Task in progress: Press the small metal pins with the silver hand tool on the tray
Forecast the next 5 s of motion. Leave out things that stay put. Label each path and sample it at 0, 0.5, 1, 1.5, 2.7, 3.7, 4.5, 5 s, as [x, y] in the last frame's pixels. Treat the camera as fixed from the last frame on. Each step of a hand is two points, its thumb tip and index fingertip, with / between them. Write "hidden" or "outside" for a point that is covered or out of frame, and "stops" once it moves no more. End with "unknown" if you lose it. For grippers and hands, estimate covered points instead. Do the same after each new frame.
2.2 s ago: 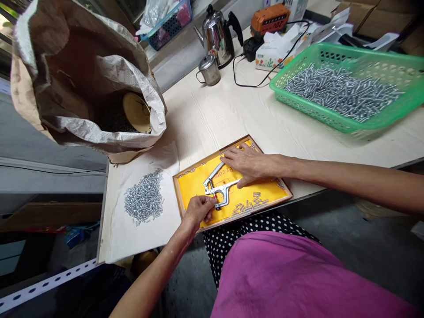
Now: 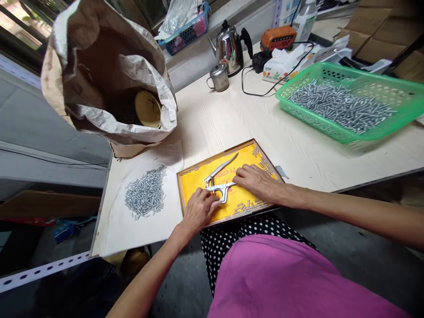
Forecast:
silver hand press pliers: [221, 185] [220, 186] [220, 186] [219, 186] [220, 185] [220, 188] [225, 190] [227, 191]
small metal pin: hidden hidden hidden hidden [215, 198] [216, 200] [223, 204] [225, 205]
left hand: [220, 203]/[218, 201] [211, 200]/[214, 207] [164, 180]/[166, 182] [163, 175]/[165, 177] [217, 196]/[213, 201] [223, 198]/[212, 206] [224, 204]/[220, 213] [224, 204]/[222, 215]
right hand: [239, 183]/[237, 185] [239, 183]/[240, 186] [239, 183]/[238, 186] [238, 183]/[237, 185] [237, 180]/[238, 185] [238, 181]/[238, 186] [224, 162]/[227, 165] [231, 170]/[227, 170]

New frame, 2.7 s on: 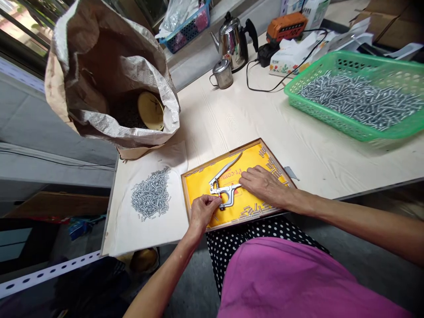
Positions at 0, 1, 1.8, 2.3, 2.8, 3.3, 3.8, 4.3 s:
silver hand press pliers: [226, 187] [225, 190] [230, 192] [233, 194] [233, 194] [231, 193] [228, 195] [231, 197]
small metal pin: [221, 201] [222, 203] [229, 207] [231, 208] [228, 208] [225, 207] [221, 208] [225, 212]
left hand: [222, 199]/[219, 204] [229, 202]/[217, 209] [230, 207]/[226, 216] [230, 207]/[228, 218] [246, 219]/[252, 218] [224, 205]/[224, 210] [224, 207]/[220, 215] [227, 212]/[223, 219]
right hand: [243, 182]/[244, 187] [245, 183]/[244, 188] [230, 163]/[232, 166] [236, 171]/[233, 171] [234, 164]/[235, 167] [234, 162]/[235, 164] [236, 164]/[237, 168] [237, 167]/[237, 170]

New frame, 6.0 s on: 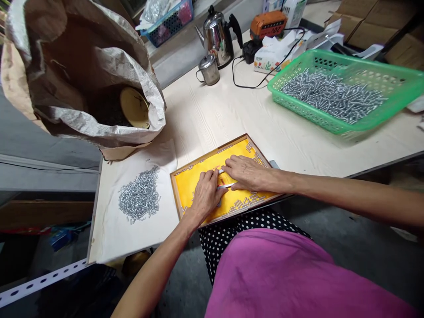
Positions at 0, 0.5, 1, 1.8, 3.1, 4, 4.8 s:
silver hand press pliers: [223, 184] [224, 183] [218, 185] [213, 189] [220, 188] stops
small metal pin: hidden hidden hidden hidden [198, 197] [213, 200] [213, 201]
left hand: [224, 187]/[220, 172] [225, 187]/[224, 181] [215, 189]/[216, 186] [157, 204]/[160, 203] [197, 199]/[197, 199] [217, 198]/[211, 206] [217, 199]/[212, 206]
right hand: [231, 186]/[226, 173] [229, 184]/[228, 176] [229, 161]/[230, 165] [226, 192]/[229, 192] [232, 187]/[237, 187] [234, 186]/[234, 189] [232, 190]/[224, 167]

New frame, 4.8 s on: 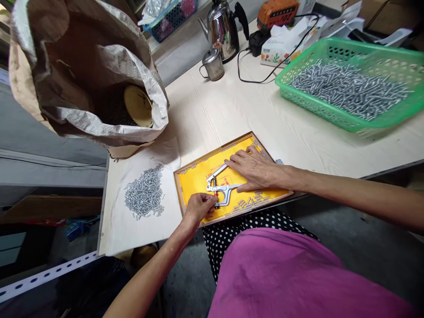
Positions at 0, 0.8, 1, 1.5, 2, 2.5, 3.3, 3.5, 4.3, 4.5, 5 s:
silver hand press pliers: [222, 186] [228, 186] [231, 184] [232, 184] [233, 183] [226, 186] [220, 190] [221, 186] stops
left hand: [220, 197]/[215, 205] [232, 192]/[229, 170] [232, 190]/[228, 172] [234, 188]/[227, 179] [234, 186]/[230, 186] [223, 190]/[222, 184] [161, 196]/[163, 198] [162, 196]/[164, 197] [213, 194]/[212, 197] [219, 193]/[216, 199] [223, 194]/[215, 203]
right hand: [235, 189]/[228, 165] [239, 189]/[228, 166] [239, 187]/[235, 171] [238, 184]/[234, 171] [238, 180]/[239, 180] [239, 190]/[235, 184] [232, 187]/[237, 188] [238, 185]/[239, 189] [239, 182]/[240, 186] stops

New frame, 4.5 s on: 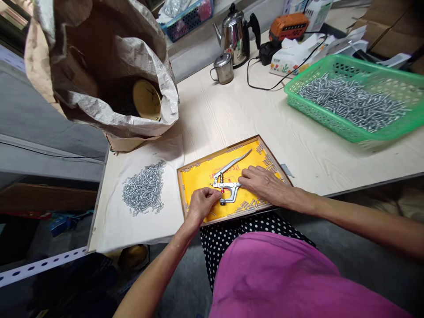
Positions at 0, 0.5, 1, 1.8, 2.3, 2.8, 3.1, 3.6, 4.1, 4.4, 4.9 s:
silver hand press pliers: [228, 185] [227, 185] [228, 186] [229, 185] [233, 185] [240, 183] [238, 185] [232, 181] [228, 189] stops
left hand: [223, 192]/[219, 198] [227, 193]/[218, 202] [228, 194]/[220, 204] [228, 194]/[220, 204] [236, 192]/[231, 176] [241, 188]/[239, 182] [240, 189]/[239, 182] [238, 191]/[240, 188] [207, 181]/[211, 179] [205, 187]/[209, 180] [218, 196]/[212, 188]
right hand: [244, 183]/[243, 187] [244, 183]/[242, 187] [239, 190]/[231, 162] [240, 188]/[232, 165] [241, 187]/[231, 167] [245, 183]/[245, 180] [244, 187]/[242, 175] [238, 161]/[240, 164] stops

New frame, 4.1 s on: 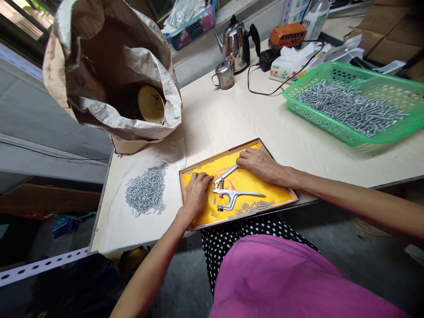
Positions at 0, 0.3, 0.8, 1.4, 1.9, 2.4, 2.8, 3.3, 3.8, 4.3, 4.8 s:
small metal pin: hidden hidden hidden hidden hidden [181, 173] [220, 198] [222, 201] [222, 202] [222, 203] hidden
left hand: [208, 183]/[212, 180] [206, 189]/[210, 182] [219, 198]/[213, 190] [165, 177]/[167, 179] [162, 175]/[165, 176] [181, 176]/[182, 178] [223, 196]/[218, 202] [225, 198]/[219, 204] [227, 200]/[220, 208] [226, 200]/[220, 209] [240, 197]/[233, 176]
right hand: [240, 164]/[242, 167] [239, 164]/[241, 167] [240, 165]/[241, 168] [240, 166]/[240, 170] [241, 167]/[240, 170] [239, 165]/[240, 169] [239, 164]/[239, 166] [246, 195]/[248, 197] [248, 190]/[245, 192] [241, 191]/[230, 166] [240, 191]/[238, 175]

